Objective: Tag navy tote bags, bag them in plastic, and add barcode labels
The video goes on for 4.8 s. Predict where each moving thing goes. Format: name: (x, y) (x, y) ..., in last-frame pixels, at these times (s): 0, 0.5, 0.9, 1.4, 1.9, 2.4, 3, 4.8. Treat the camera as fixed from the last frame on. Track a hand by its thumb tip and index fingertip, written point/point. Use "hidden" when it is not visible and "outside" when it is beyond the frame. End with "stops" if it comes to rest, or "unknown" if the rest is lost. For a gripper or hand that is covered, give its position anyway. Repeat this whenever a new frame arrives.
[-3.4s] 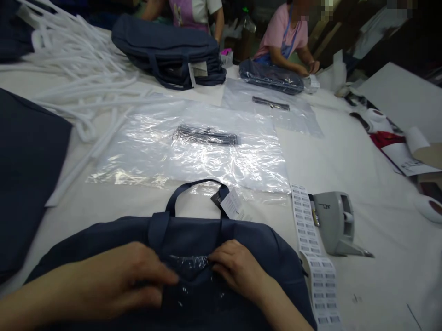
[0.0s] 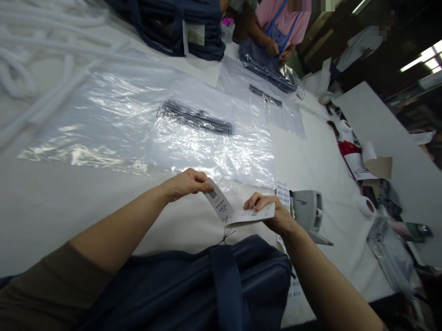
navy tote bag: (193, 290) (193, 290) (193, 290) (193, 290) (193, 290) (193, 290) (193, 290) (178, 284)
narrow black hang tag: (219, 200) (214, 208) (217, 210) (213, 198) (217, 206) (225, 200) hidden hidden
black and white barcode hang tag: (250, 215) (254, 237) (249, 220) (251, 199) (257, 213) (241, 211) (230, 198) hidden
left hand: (215, 189)/(210, 192) (208, 200)/(206, 197) (210, 200)/(207, 198) (208, 190)/(205, 191) (211, 197)/(209, 194) (227, 193)/(226, 186) (229, 193)/(223, 178) unknown
right hand: (256, 214)/(258, 211) (262, 237)/(263, 232) (259, 216)/(259, 212) (256, 196)/(256, 196) (263, 207)/(261, 208) (247, 198)/(242, 196) (251, 192)/(257, 176) (242, 259)/(233, 261)

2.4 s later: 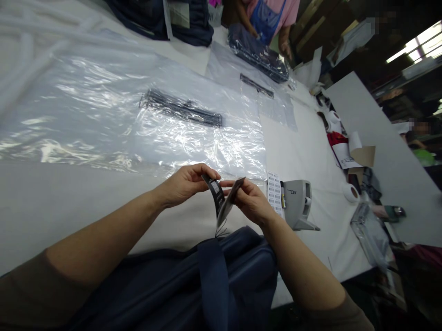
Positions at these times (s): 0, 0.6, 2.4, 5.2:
navy tote bag: (186, 287) (186, 287) (172, 274) (96, 242)
black and white barcode hang tag: (230, 202) (220, 191) hidden hidden
right hand: (236, 190)/(232, 188) (241, 184)/(247, 167) (234, 249)/(225, 251) (247, 214)/(243, 209)

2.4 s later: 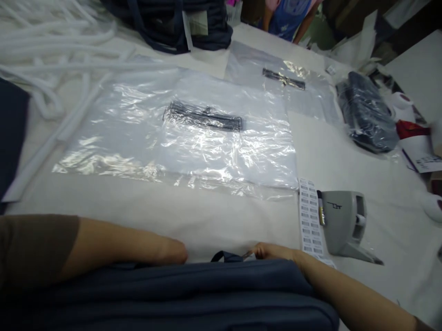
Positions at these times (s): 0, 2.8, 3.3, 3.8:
navy tote bag: (186, 294) (129, 244) (138, 262) (171, 224)
right hand: (255, 275)/(246, 273) (273, 229)/(268, 222) (268, 230)/(267, 222) (264, 193)/(261, 180)

